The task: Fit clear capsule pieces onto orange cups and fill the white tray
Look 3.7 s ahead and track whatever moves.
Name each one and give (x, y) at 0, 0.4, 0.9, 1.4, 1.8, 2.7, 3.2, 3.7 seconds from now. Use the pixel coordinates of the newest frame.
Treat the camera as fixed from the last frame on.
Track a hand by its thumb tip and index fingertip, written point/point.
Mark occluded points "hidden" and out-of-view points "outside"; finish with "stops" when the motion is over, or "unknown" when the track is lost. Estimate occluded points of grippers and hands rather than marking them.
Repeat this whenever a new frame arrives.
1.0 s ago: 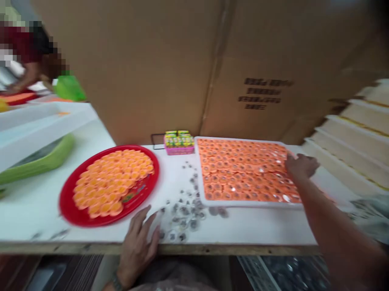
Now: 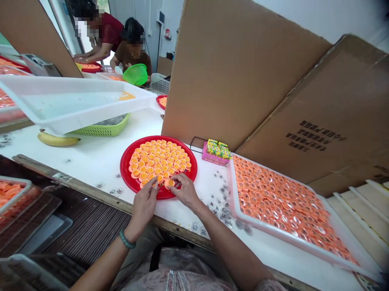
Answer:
orange cup: (169, 184) (172, 180) (170, 181) (168, 177) (175, 183) (173, 189) (180, 190) (183, 190)
clear capsule lid: hidden hidden hidden hidden (202, 198) (197, 196) (188, 190) (184, 190)
left hand: (160, 185)/(161, 179) (171, 181)/(172, 176) (168, 178)/(171, 176) (177, 176)/(172, 174) (179, 179)/(174, 177) (173, 184)/(174, 183) (180, 187)/(180, 184) (183, 188)/(183, 184)
right hand: (169, 186)/(170, 181) (171, 182)/(173, 181) (177, 177)/(175, 177) (205, 194)/(202, 193) (201, 201)/(201, 198) (195, 193)/(195, 191) (186, 190)/(187, 187) (186, 189)/(186, 188)

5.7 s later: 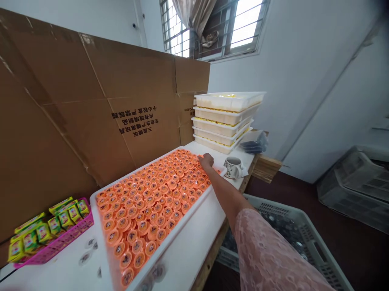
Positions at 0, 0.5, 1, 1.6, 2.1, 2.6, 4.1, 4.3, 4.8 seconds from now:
right hand: (199, 157)/(203, 157) (198, 158)/(201, 160) (144, 211)/(140, 208) outside outside outside unknown

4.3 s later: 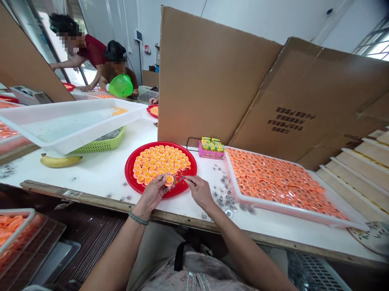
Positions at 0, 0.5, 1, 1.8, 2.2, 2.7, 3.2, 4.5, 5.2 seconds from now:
orange cup: (170, 179) (171, 184) (177, 183) (175, 182) (175, 182) (176, 184) (179, 183) (183, 186) (190, 188)
clear capsule lid: hidden hidden hidden hidden (201, 191) (199, 185) (191, 183) (184, 185) (191, 188)
left hand: (168, 179)/(171, 175) (171, 179)/(174, 179) (177, 179)/(178, 179) (175, 177)/(177, 178) (176, 177)/(177, 177) (177, 179)/(178, 179) (178, 179)/(181, 179) (183, 181)/(186, 178) (196, 188)/(188, 177)
right hand: (188, 181)/(184, 178) (208, 198)/(205, 196) (202, 199)/(201, 190) (204, 191)/(199, 187) (202, 195)/(198, 191) (200, 185)/(197, 182) (192, 182)/(192, 179) (185, 181)/(182, 181) (191, 189)/(191, 187)

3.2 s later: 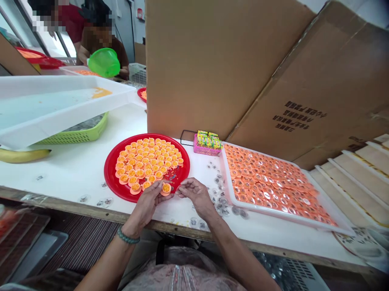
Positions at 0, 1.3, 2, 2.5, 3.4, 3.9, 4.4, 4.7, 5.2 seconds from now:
orange cup: (166, 188) (171, 192) (179, 194) (240, 179) hidden hidden hidden hidden hidden
orange cup: hidden hidden hidden hidden (159, 176) (161, 181) (164, 179) (161, 179) (152, 181)
clear capsule lid: (180, 191) (172, 191) (180, 194) (240, 178) hidden hidden hidden hidden hidden
left hand: (165, 183)/(169, 183) (170, 188)/(176, 182) (185, 196)/(178, 180) (181, 191)/(176, 187) (133, 180)/(132, 178) (138, 178)/(138, 178) (162, 175)/(165, 171) (158, 178)/(162, 173) (150, 180)/(150, 176)
right hand: (181, 190)/(182, 185) (173, 187)/(170, 186) (180, 196)/(180, 192) (238, 176)/(239, 179) (161, 179)/(156, 175) (159, 183)/(160, 177) (167, 182)/(160, 167) (169, 174)/(167, 168) (162, 187)/(159, 190)

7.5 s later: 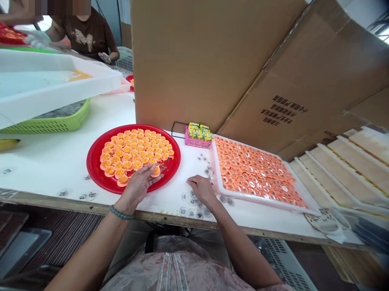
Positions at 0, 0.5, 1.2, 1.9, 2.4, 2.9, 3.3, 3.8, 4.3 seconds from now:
orange cup: (155, 171) (140, 172) (148, 171) (158, 172) (157, 174) (151, 175) (155, 172) (160, 171) (161, 172)
clear capsule lid: hidden hidden hidden (184, 194) (175, 184) (170, 180) (163, 173) stops
left hand: (154, 168)/(158, 166) (137, 169)/(141, 166) (147, 169)/(151, 165) (158, 169)/(158, 168) (156, 171)/(157, 169) (150, 171)/(151, 170) (154, 173)/(156, 168) (159, 176)/(159, 168) (162, 175)/(158, 166)
right hand: (189, 182)/(185, 183) (165, 168)/(162, 170) (156, 168)/(150, 168) (185, 198)/(183, 201) (176, 185)/(175, 178) (170, 180)/(171, 176) (163, 171)/(164, 168) (162, 170)/(163, 168) (164, 173)/(166, 165)

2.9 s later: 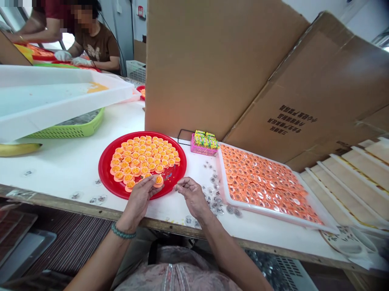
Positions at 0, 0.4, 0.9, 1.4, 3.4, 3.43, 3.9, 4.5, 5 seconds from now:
orange cup: (158, 181) (163, 179) (167, 178) (168, 178) (241, 179) (241, 179) hidden hidden hidden
orange cup: hidden hidden hidden hidden (156, 171) (156, 171) (156, 171) (159, 181) (161, 175)
clear capsule lid: (177, 188) (170, 180) (168, 177) (168, 178) (241, 179) (241, 179) hidden hidden hidden
left hand: (158, 178)/(159, 176) (162, 179)/(163, 174) (166, 183)/(166, 174) (169, 182)/(165, 173) unknown
right hand: (177, 187)/(178, 183) (170, 177)/(171, 175) (169, 177)/(169, 175) (171, 180)/(173, 172) (242, 176)/(242, 182) (242, 176)/(242, 182) (192, 170)/(189, 168) (157, 185)/(155, 179) (159, 177)/(161, 172)

